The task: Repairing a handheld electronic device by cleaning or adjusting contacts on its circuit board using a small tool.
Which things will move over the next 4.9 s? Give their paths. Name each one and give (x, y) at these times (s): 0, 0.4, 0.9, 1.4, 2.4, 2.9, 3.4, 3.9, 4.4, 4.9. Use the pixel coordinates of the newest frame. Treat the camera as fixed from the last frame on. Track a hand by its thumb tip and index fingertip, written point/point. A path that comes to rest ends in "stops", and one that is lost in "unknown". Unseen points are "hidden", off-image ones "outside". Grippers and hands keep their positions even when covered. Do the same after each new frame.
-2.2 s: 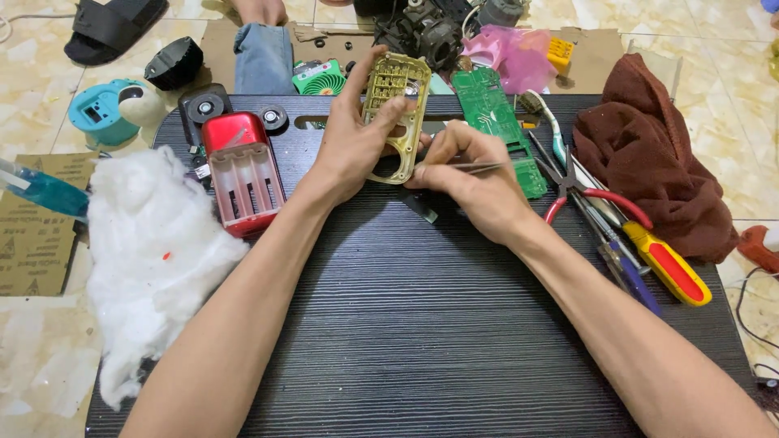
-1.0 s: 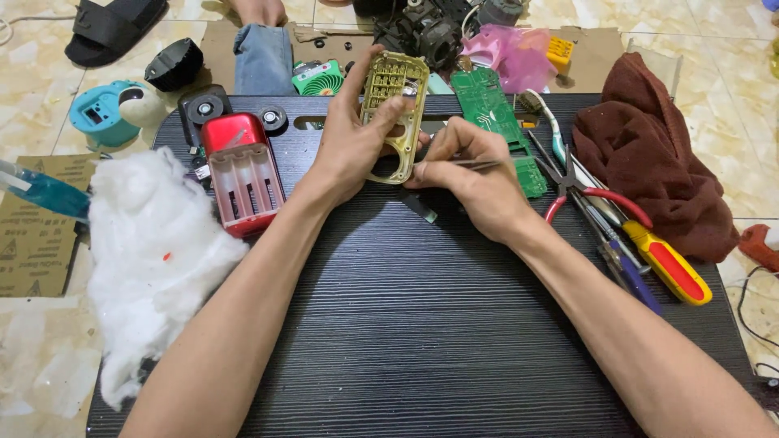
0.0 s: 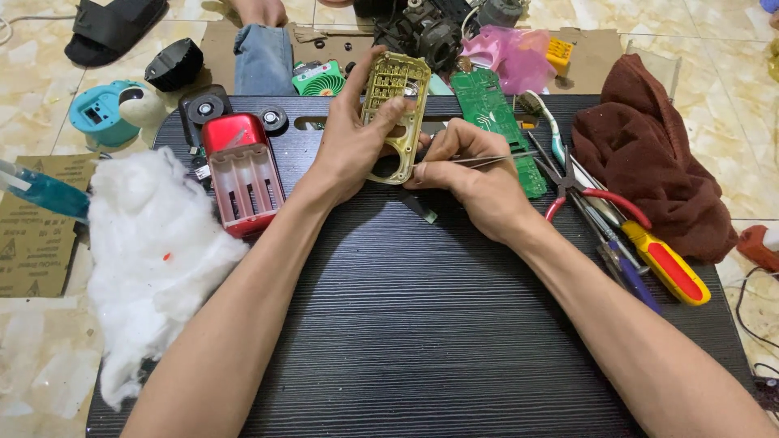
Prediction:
left hand: (408, 104)/(383, 45) (407, 107)/(384, 48) (409, 106)/(382, 46) (412, 109)/(389, 49) (411, 111)/(391, 49) (409, 112)/(394, 50) (410, 113)/(392, 50) (410, 112)/(394, 52) (408, 108)/(386, 45) (371, 74)/(394, 36)

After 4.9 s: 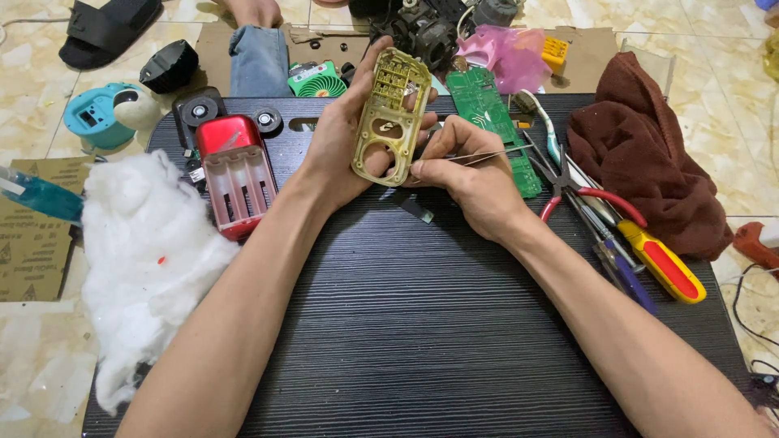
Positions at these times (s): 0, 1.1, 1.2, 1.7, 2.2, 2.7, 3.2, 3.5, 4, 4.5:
metal tweezers: (472, 156) (461, 171) (461, 170) (475, 157) (475, 148) (478, 148) (462, 165) (454, 174) stops
left hand: (367, 74)/(390, 35) (384, 74)/(413, 51) (379, 74)/(409, 51) (383, 87)/(405, 77) (393, 96)/(395, 69) (404, 101)/(384, 59) (410, 120)/(390, 60) (413, 120)/(392, 61) stops
right hand: (419, 169)/(435, 165) (403, 175)/(427, 178) (405, 174)/(430, 177) (416, 159)/(423, 147) (425, 164)/(426, 143) (418, 154)/(439, 165) (413, 177)/(426, 166) (413, 176)/(421, 178) stops

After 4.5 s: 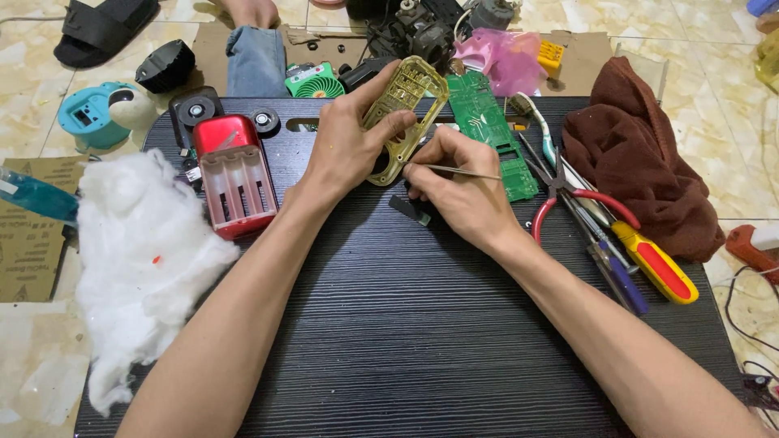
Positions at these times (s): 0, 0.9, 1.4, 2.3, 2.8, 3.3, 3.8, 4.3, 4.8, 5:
metal tweezers: (453, 169) (451, 173) (445, 179) (445, 177) (445, 175) (454, 167) (448, 179) (464, 155) (460, 162) (456, 167)
left hand: (410, 122)/(395, 61) (410, 126)/(396, 69) (411, 125)/(396, 67) (408, 126)/(396, 69) (410, 127)/(395, 68) (416, 119)/(402, 69) (409, 127)/(397, 69) (412, 126)/(402, 74) (404, 116)/(391, 92) (407, 108)/(401, 95)
right hand: (411, 173)/(419, 175) (406, 177)/(415, 182) (405, 184)/(413, 188) (405, 182)/(413, 186) (401, 182)/(413, 187) (402, 172)/(407, 173) (404, 182)/(413, 188) (428, 162)/(431, 137) (425, 160)/(427, 150) (416, 164)/(419, 157)

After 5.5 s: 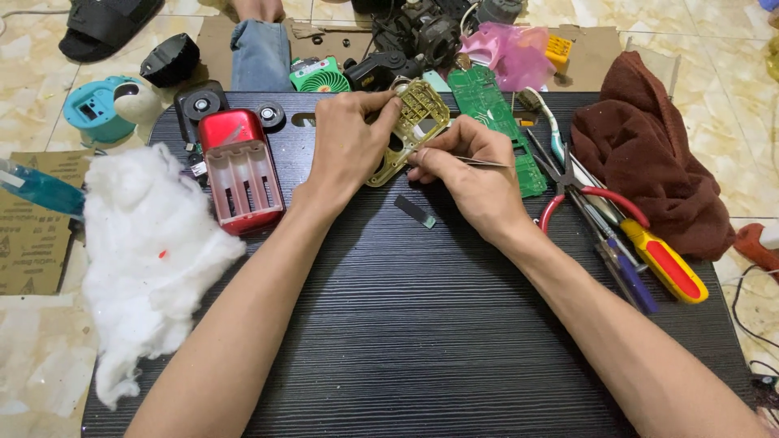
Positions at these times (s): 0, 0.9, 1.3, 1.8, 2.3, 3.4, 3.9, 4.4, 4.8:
metal tweezers: (460, 158) (470, 155) (479, 152) (473, 160) (472, 153) (470, 156) (449, 185) (446, 182) (451, 168)
left hand: (393, 98)/(400, 89) (391, 106)/(399, 100) (391, 104)/(397, 100) (390, 103)/(392, 98) (388, 105)/(393, 101) (385, 103)/(393, 99) (386, 101)/(391, 99) (395, 105)/(399, 102) (408, 110)/(402, 107)
right hand: (420, 154)/(422, 152) (430, 151)/(437, 152) (438, 146)/(448, 147) (428, 156)/(441, 156) (429, 157)/(440, 157) (427, 159)/(442, 164) (415, 181)/(418, 186) (412, 184)/(415, 184) (402, 187)/(410, 168)

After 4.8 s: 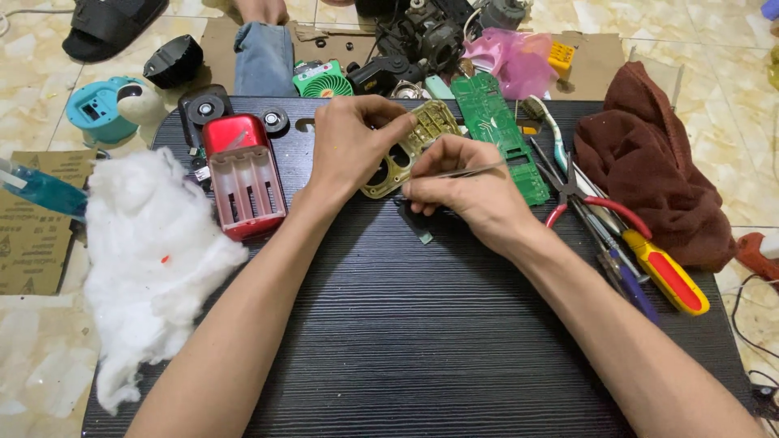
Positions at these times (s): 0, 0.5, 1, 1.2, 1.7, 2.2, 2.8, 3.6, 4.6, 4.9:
metal tweezers: (454, 174) (446, 159) (443, 158) (464, 151) (469, 145) (453, 158) (418, 182) (487, 134) (484, 135) (504, 125)
left hand: (412, 116)/(405, 113) (407, 115)/(405, 112) (403, 112)/(405, 114) (405, 117)/(405, 118) (406, 115)/(405, 120) (404, 116)/(405, 122) stops
right hand: (405, 192)/(413, 174) (424, 170)/(425, 161) (412, 175)/(419, 163) (443, 156)/(451, 148) (439, 158)/(445, 154) (423, 172)/(431, 165) (385, 194)/(390, 189) (451, 150)/(453, 144) (448, 150)/(450, 148) (467, 139)/(471, 136)

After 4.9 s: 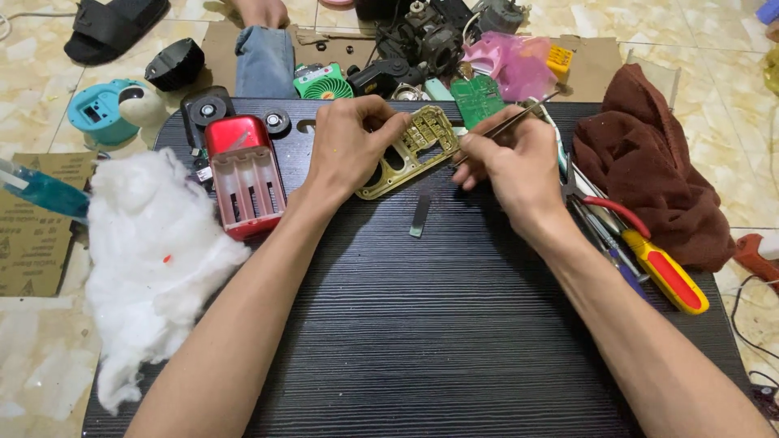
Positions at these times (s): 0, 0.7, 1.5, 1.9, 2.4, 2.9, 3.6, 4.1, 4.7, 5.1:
metal tweezers: (504, 125) (484, 136) (465, 147) (482, 135) (494, 145) (486, 153) (482, 166) (485, 166) (494, 155) (483, 157)
left hand: (403, 117)/(402, 127) (404, 119)/(401, 128) (403, 119)/(402, 128) (406, 118)/(403, 127) (402, 110)/(396, 120) (412, 127)/(406, 125) (409, 149)/(419, 115) (398, 146)/(408, 116) (395, 145)/(401, 107) (393, 147)/(403, 110)
right hand: (467, 139)/(471, 137) (449, 150)/(452, 146) (435, 155)/(434, 158) (448, 147)/(451, 145) (458, 148)/(468, 146) (450, 157)/(466, 146) (440, 161)/(452, 164) (445, 159)/(451, 152) (446, 148)/(454, 137) (448, 154)/(456, 148)

